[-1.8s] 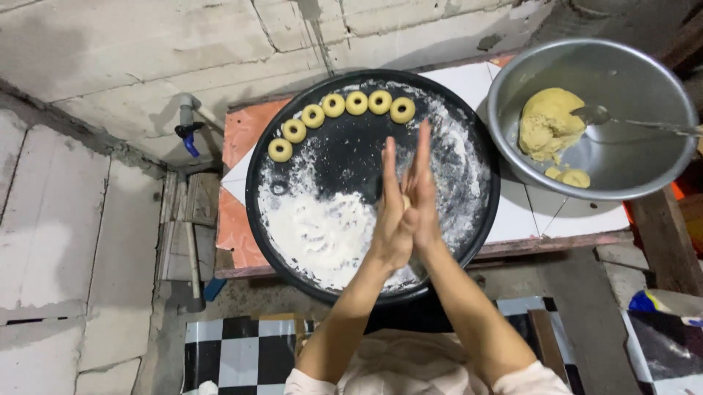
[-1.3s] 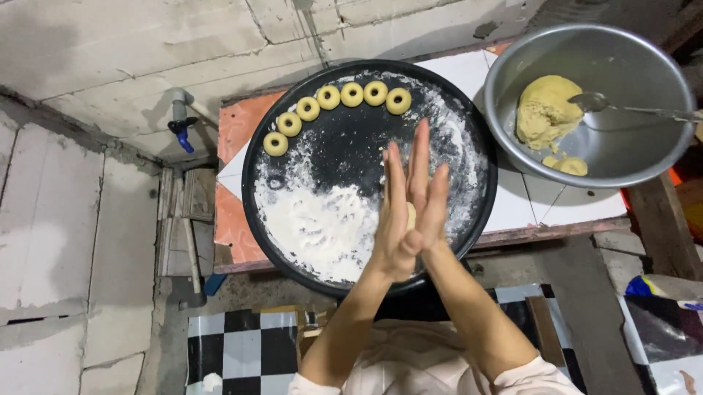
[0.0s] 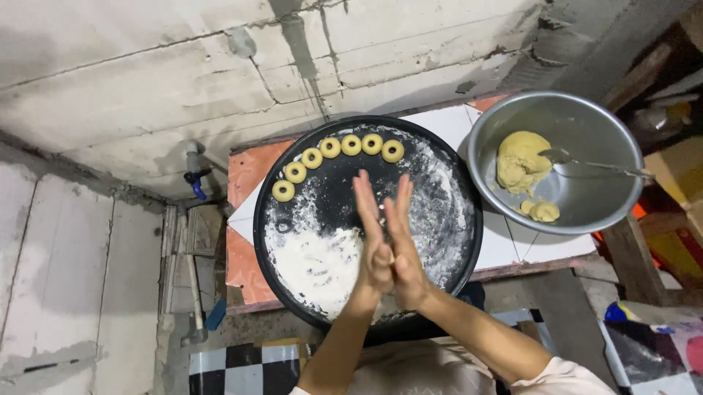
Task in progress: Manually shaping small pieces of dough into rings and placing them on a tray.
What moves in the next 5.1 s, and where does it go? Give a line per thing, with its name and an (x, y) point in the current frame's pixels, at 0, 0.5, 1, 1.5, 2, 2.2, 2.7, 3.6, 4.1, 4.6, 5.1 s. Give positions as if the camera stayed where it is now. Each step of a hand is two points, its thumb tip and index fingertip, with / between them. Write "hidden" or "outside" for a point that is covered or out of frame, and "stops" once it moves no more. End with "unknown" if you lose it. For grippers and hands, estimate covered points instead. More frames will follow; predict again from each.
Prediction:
small piece of yellow dough: hidden (405, 250) (410, 265) (426, 273) (421, 279) (410, 282) (435, 274) (407, 254) (395, 243) (393, 250) (385, 249)
left hand: (387, 255)/(361, 179) (409, 271)/(382, 191) (406, 298)/(385, 207) (427, 305)/(400, 221) (410, 282)/(390, 218) (401, 279)/(376, 207) (456, 361)/(417, 252) (404, 258)/(419, 234) (401, 238)/(390, 218) (393, 232)/(408, 229) (368, 227)/(400, 234)
right hand: (387, 248)/(388, 195) (416, 238)/(424, 169) (429, 233)/(426, 176) (463, 204)/(454, 157) (449, 262)/(445, 205) (440, 264)/(432, 207) (465, 214)/(454, 168) (432, 209)/(445, 172) (395, 266)/(393, 235) (392, 266)/(379, 250) (388, 272)/(378, 248)

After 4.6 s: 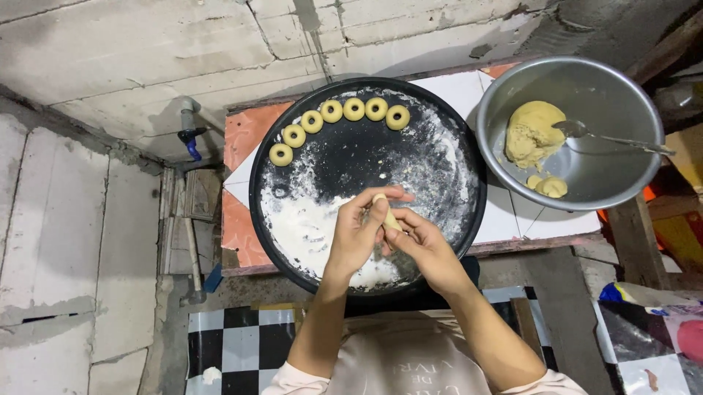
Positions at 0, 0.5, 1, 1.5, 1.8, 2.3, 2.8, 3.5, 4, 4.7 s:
small piece of yellow dough: (388, 215) (380, 214) (379, 215) (387, 209) (385, 208) (379, 209) (379, 213) (379, 207) (381, 201) (375, 200)
left hand: (388, 195)/(404, 194) (362, 190)/(396, 199) (378, 195)/(391, 198) (391, 205)/(409, 205) (395, 207)/(404, 206) (383, 206)/(391, 193) (382, 199)/(392, 191) (393, 211)/(384, 180) (394, 212)/(380, 172) (388, 208)/(364, 165)
right hand: (386, 231)/(373, 215) (382, 238)/(372, 214) (372, 230)/(369, 212) (386, 212)/(376, 232) (389, 209)/(380, 230) (380, 216)/(375, 241) (380, 211)/(371, 232) (388, 213)/(377, 228) (391, 213)/(379, 226) (384, 222)/(377, 228)

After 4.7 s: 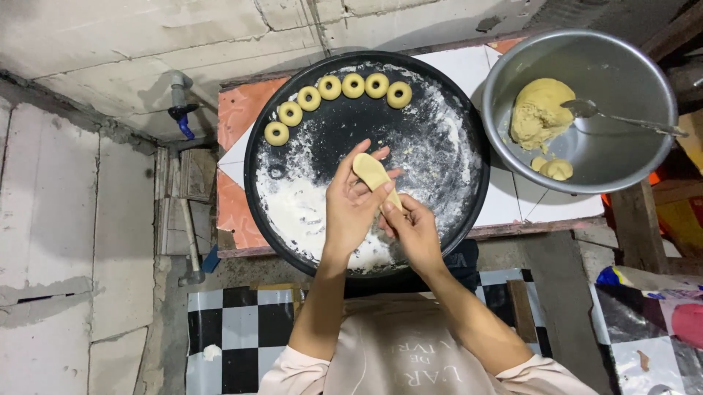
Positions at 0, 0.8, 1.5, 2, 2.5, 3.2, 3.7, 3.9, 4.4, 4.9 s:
small piece of yellow dough: (377, 179) (373, 184) (371, 191) (377, 191) (377, 192) (380, 204) (375, 207) (381, 218) (373, 222) (371, 202)
left hand: (391, 187)/(366, 142) (383, 183)/(354, 138) (377, 185)/(350, 139) (388, 197)/(365, 147) (390, 203)/(372, 153) (392, 208)/(381, 158) (386, 198)/(384, 164) (390, 201)/(389, 171) (361, 177)/(379, 177) (356, 177)/(352, 150)
right hand: (386, 203)/(378, 209) (388, 204)/(378, 206) (381, 226)/(377, 223) (375, 221)/(380, 221) (369, 227)/(368, 217) (375, 233)/(380, 237) (361, 235)/(362, 216) (371, 221)/(368, 230) (362, 239)/(360, 214) (372, 236)/(371, 210)

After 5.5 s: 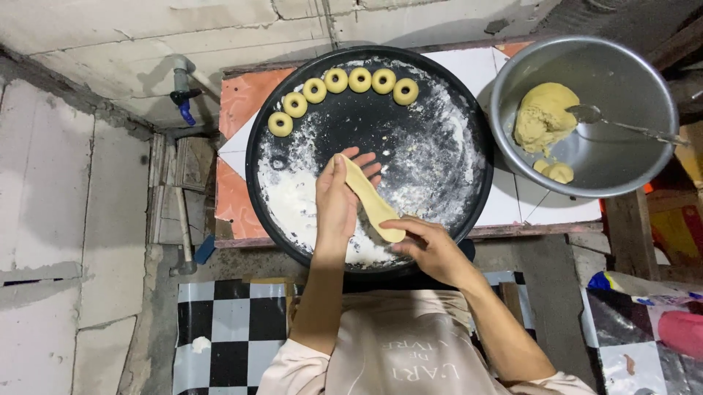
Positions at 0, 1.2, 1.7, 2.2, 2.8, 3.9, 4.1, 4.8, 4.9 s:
small piece of yellow dough: (370, 199) (385, 204) (382, 196) (392, 206) (391, 210) (379, 197) (383, 200) (383, 210) (384, 211)
left hand: (335, 157)/(355, 150) (381, 174)/(404, 179) (383, 179)/(403, 186) (382, 178)/(407, 195) (399, 192)/(412, 197) (377, 179)/(400, 187) (375, 179)/(406, 196) (376, 184)/(403, 186) (377, 183)/(400, 183)
right hand: (391, 247)/(380, 226) (385, 190)/(406, 165) (382, 216)/(378, 197) (378, 216)/(373, 224) (377, 202)/(377, 212) (384, 218)/(375, 212) (390, 218)/(381, 222) (386, 223)/(385, 247) (384, 230)/(388, 247)

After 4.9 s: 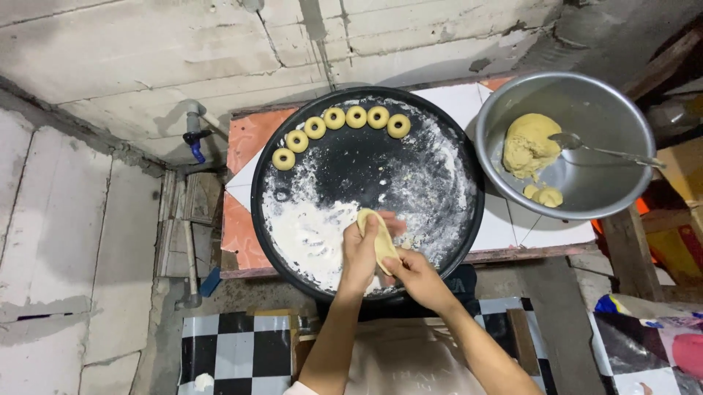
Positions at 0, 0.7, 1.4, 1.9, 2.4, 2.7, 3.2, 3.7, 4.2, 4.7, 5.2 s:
small piece of yellow dough: (380, 238) (381, 240) (389, 218) (371, 225) (395, 232) (397, 239) (393, 235) (386, 215) (391, 214) (368, 214) (359, 224)
left hand: (372, 212)/(394, 212) (354, 206)/(380, 201) (375, 213)/(403, 223) (362, 212)/(379, 213) (396, 223)/(415, 225) (401, 225)/(417, 227) (392, 220)/(409, 221) (366, 196)/(382, 180) (399, 221)/(397, 190) (369, 204)/(379, 199) (338, 207)/(362, 239)
right hand: (382, 257)/(386, 274) (388, 267)/(381, 261) (387, 222)/(390, 206) (392, 233)/(390, 223) (388, 235)/(379, 243) (393, 229)/(398, 260) (393, 234)/(401, 254) (393, 237)/(402, 216) (406, 219)/(406, 202) (394, 230)/(392, 221) (390, 238)/(385, 233)

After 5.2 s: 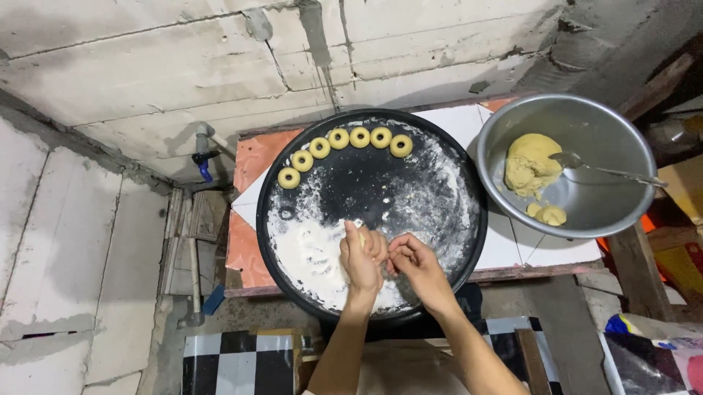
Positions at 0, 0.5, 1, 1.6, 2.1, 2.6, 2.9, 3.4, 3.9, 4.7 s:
small piece of yellow dough: (362, 240) (366, 237) (380, 241) (405, 209) (392, 242) (405, 241) (390, 233) (370, 223) (374, 226) (381, 232)
left hand: (341, 224)/(365, 256) (346, 215)/(365, 246) (341, 220)/(363, 202) (367, 215)/(375, 210) (358, 206)/(358, 188) (396, 227)/(398, 192) (431, 228)/(432, 191) (373, 199)/(384, 192) (325, 204)/(354, 234) (348, 204)/(370, 191)
right hand: (393, 254)/(388, 249) (396, 246)/(395, 234) (368, 255)/(370, 214) (405, 207)/(393, 207) (385, 234)/(386, 211) (417, 205)/(399, 164) (468, 218)/(471, 169) (441, 206)/(449, 189) (409, 216)/(397, 209) (376, 249)/(379, 209)

